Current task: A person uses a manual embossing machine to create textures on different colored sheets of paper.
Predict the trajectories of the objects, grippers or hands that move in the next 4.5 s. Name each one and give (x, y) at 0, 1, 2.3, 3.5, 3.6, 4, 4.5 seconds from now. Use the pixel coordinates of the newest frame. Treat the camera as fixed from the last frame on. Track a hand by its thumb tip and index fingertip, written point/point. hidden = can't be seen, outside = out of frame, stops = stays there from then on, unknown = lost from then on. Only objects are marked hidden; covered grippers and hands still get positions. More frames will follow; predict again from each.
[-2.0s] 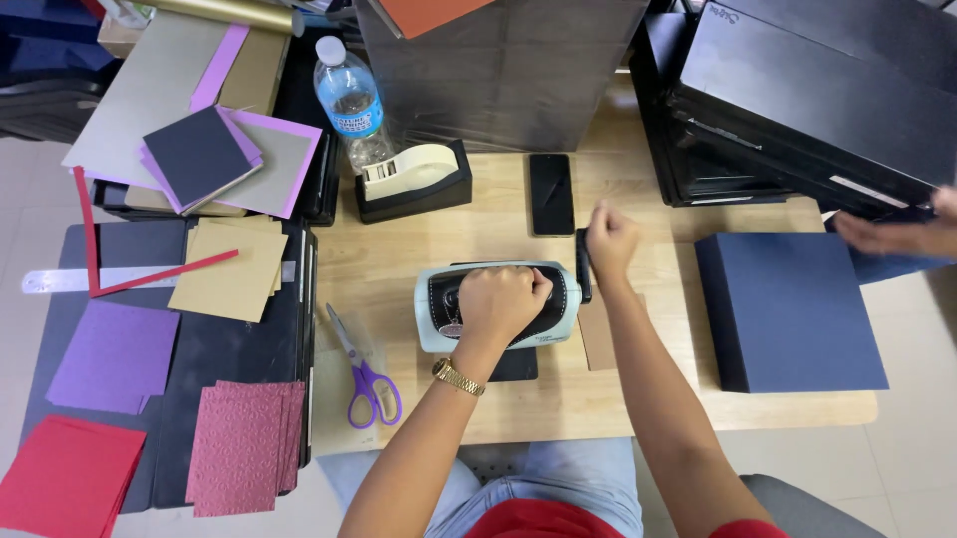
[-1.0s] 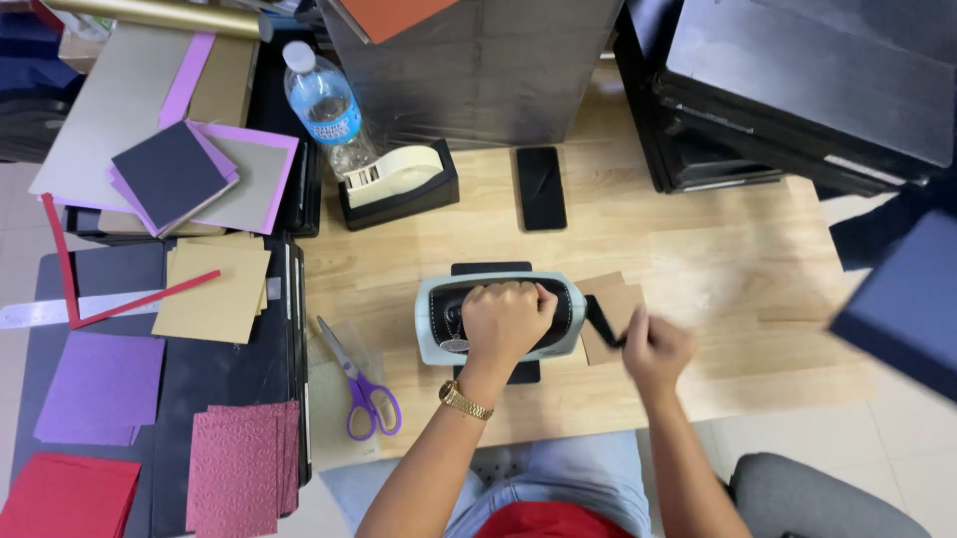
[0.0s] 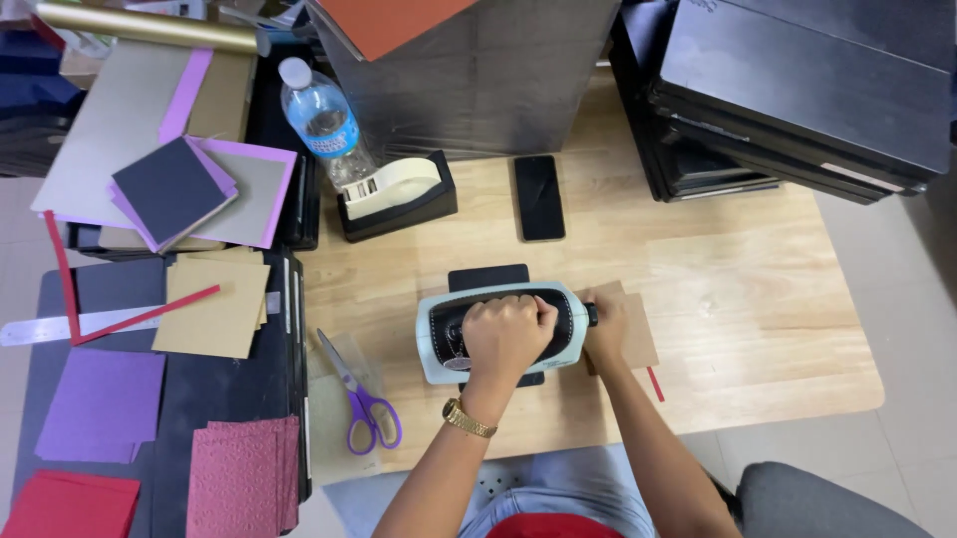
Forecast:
right hand: (580, 306)/(588, 316) (651, 287)/(637, 318) (618, 342)/(621, 369) (605, 326)/(607, 345) (630, 353)/(617, 375) (597, 239)/(602, 270) (655, 280)/(642, 315)

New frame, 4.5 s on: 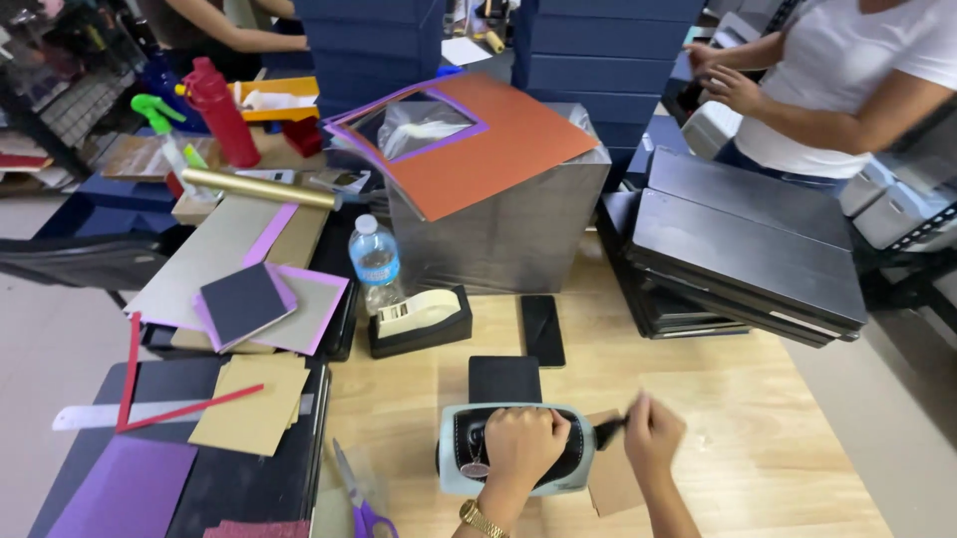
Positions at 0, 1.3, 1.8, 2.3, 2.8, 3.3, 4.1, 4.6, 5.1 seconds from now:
light blue and black embossing machine: (516, 448) (517, 446) (518, 452) (516, 452) (517, 450) (512, 445) (477, 398) stops
black cutting plate: (504, 383) (504, 383) (504, 383) (504, 383) (500, 381) (592, 317) (534, 517) (538, 512) (618, 523)
black cutting plate: hidden hidden hidden hidden hidden hidden hidden (489, 493) (519, 517)
left hand: (549, 414)/(538, 439) (547, 412)/(537, 436) (551, 419)/(542, 444) (547, 418)/(538, 441) (547, 415)/(538, 436) (547, 411)/(537, 424) outside/(490, 503) outside/(497, 509) outside/(496, 483)
right hand: (645, 395)/(637, 429) (602, 345)/(609, 378) (641, 378)/(627, 408) (649, 433)/(634, 460) (533, 352)/(534, 372) (606, 321)/(612, 310) (545, 508)/(570, 494) (553, 516)/(571, 510) (641, 515)/(653, 502)

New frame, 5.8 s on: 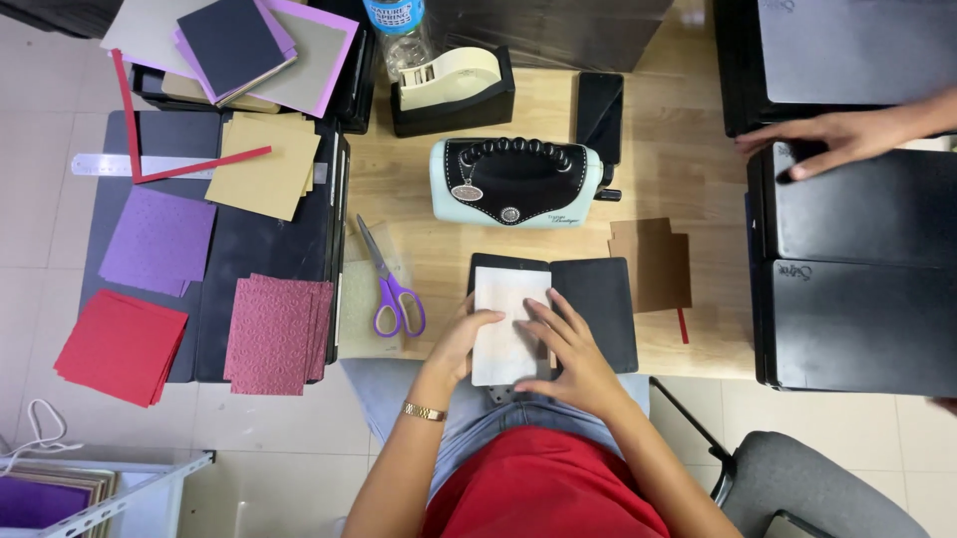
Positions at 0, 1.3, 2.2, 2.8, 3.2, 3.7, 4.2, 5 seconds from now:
translucent embossing folder: (510, 326) (548, 294) (549, 291) (548, 288) (536, 318) stops
brown embossed paper square: hidden (543, 340) (544, 348) (559, 340) (639, 312) (550, 332) (289, 287) (278, 285)
left hand: (510, 313)/(495, 283) (512, 305)/(565, 294) (522, 313)/(562, 321) (547, 322)/(545, 282) (536, 335)/(523, 306) (520, 333)/(509, 338) (262, 286)/(254, 288) (519, 296)/(505, 265)
right hand: (510, 391)/(517, 323) (564, 318)/(593, 249) (550, 354)/(576, 319) (571, 339)/(588, 322) (666, 320)/(670, 304) (575, 336)/(576, 321) (606, 312)/(601, 305) (635, 284)/(675, 268)

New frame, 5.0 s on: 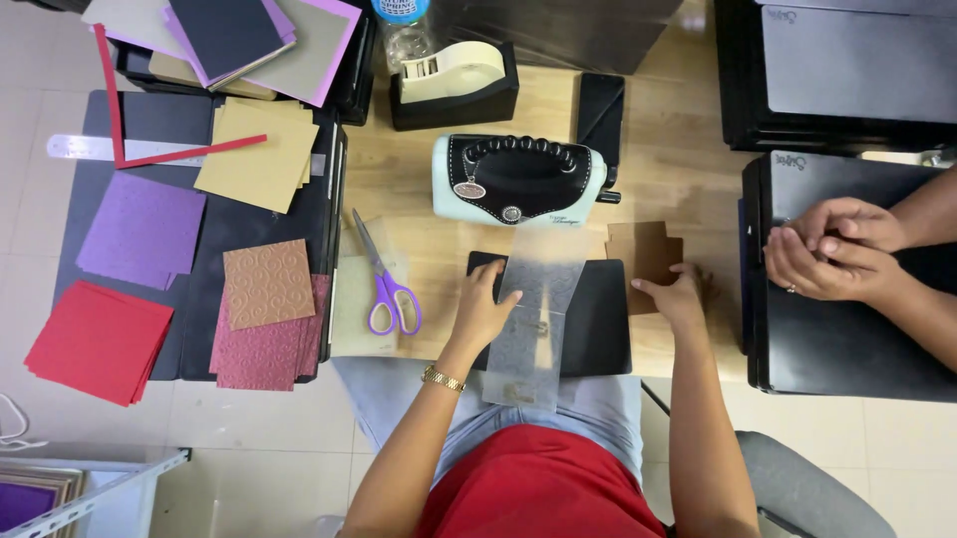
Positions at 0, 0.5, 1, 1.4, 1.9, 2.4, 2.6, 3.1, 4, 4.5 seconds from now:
translucent embossing folder: (534, 311) (534, 305) (544, 309) (546, 310) (554, 313) (565, 304) (566, 304) (569, 302) (566, 373) (558, 367)
plain brown paper square: (652, 273) (685, 260) (546, 358) (546, 364) (552, 367) (563, 358) (564, 357) (566, 356) (565, 369) (559, 364)
left hand: (517, 295)/(503, 263) (518, 299)/(524, 292) (509, 296)/(510, 283) (540, 331)/(529, 299) (551, 346)/(532, 304) (550, 360)/(541, 321) (551, 362)/(542, 320) (550, 361)/(544, 319) (539, 362)/(544, 331) (528, 339)/(551, 334)
right hand: (632, 286)/(671, 270) (701, 277)/(713, 265) (556, 367)/(581, 353) (544, 372)/(574, 340) (560, 360)/(573, 340) (576, 348)/(576, 326) (578, 347)/(575, 328) (579, 343)/(577, 324) (599, 318)/(590, 308) (589, 332)/(601, 316)

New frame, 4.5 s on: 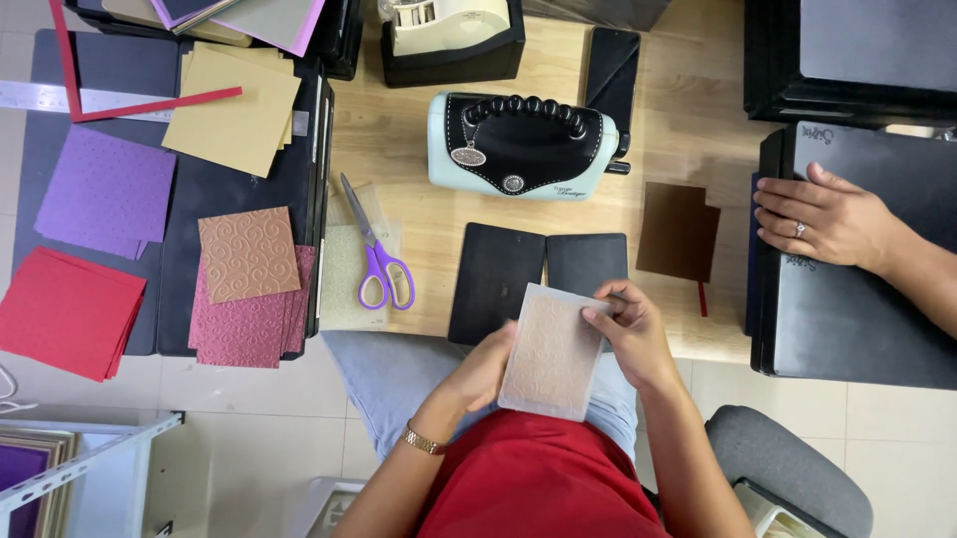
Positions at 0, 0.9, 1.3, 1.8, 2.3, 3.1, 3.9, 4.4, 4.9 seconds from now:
light blue and black embossing machine: (522, 146) (522, 146) (522, 146) (522, 146) (522, 146) (522, 146) (516, 152) (519, 180) (522, 196)
black cutting plate: (588, 276) (588, 276) (588, 276) (552, 295) hidden hidden hidden hidden hidden
black cutting plate: (496, 284) (480, 297) (574, 298) (578, 303) (551, 295) (507, 274) (504, 243) (507, 261) (507, 276)
translucent embossing folder: (553, 353) (587, 297) hidden hidden hidden hidden hidden hidden hidden
plain brown paper square: (555, 351) (586, 296) hidden hidden hidden hidden hidden hidden hidden
left hand: (523, 323)/(547, 317) (492, 364)/(485, 298) (580, 366)/(582, 299) (580, 367)/(581, 308) (530, 303)/(516, 287) (510, 303)/(470, 273) (504, 258)/(477, 220) (508, 265)/(484, 230) (507, 282)/(471, 233)
right hand: (586, 316)/(600, 300) (599, 292)/(613, 261) (610, 299)/(629, 270) (586, 298)/(605, 286) (560, 304)/(573, 287) (514, 308)/(531, 282) (524, 139)/(547, 118) (516, 176)/(529, 147) (519, 191)/(529, 162)

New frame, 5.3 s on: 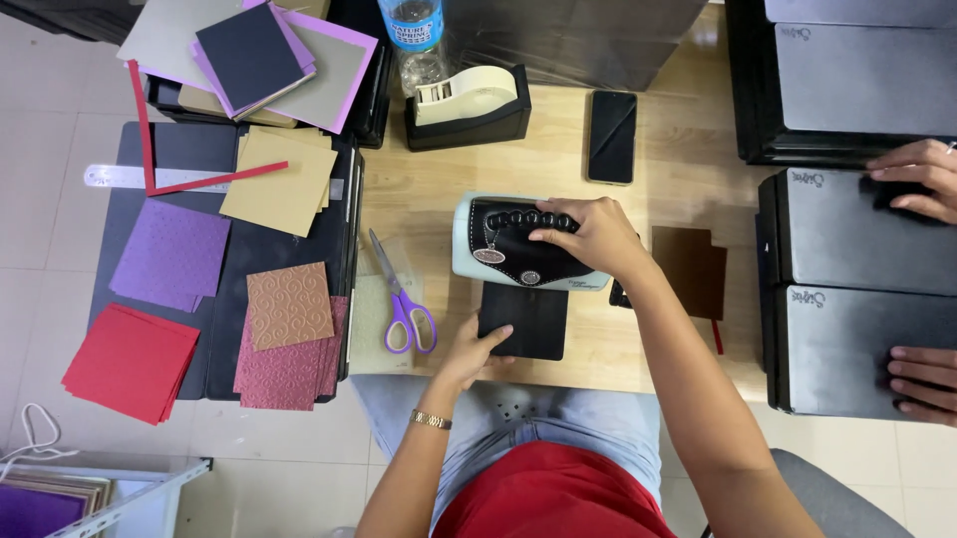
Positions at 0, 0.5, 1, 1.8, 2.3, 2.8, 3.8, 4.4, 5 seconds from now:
left hand: (514, 325)/(498, 307) (514, 326)/(505, 312) (514, 325)/(506, 307) (593, 223)/(565, 231) (583, 220)/(555, 252) (577, 217)/(557, 247) stops
right hand: (531, 236)/(540, 213) (528, 239)/(540, 217) (530, 241)/(538, 214) (658, 301)/(651, 314) (634, 279)/(623, 297) (633, 204)/(632, 232) (689, 265)/(673, 304) (648, 300)/(640, 322) (630, 256)/(624, 272)

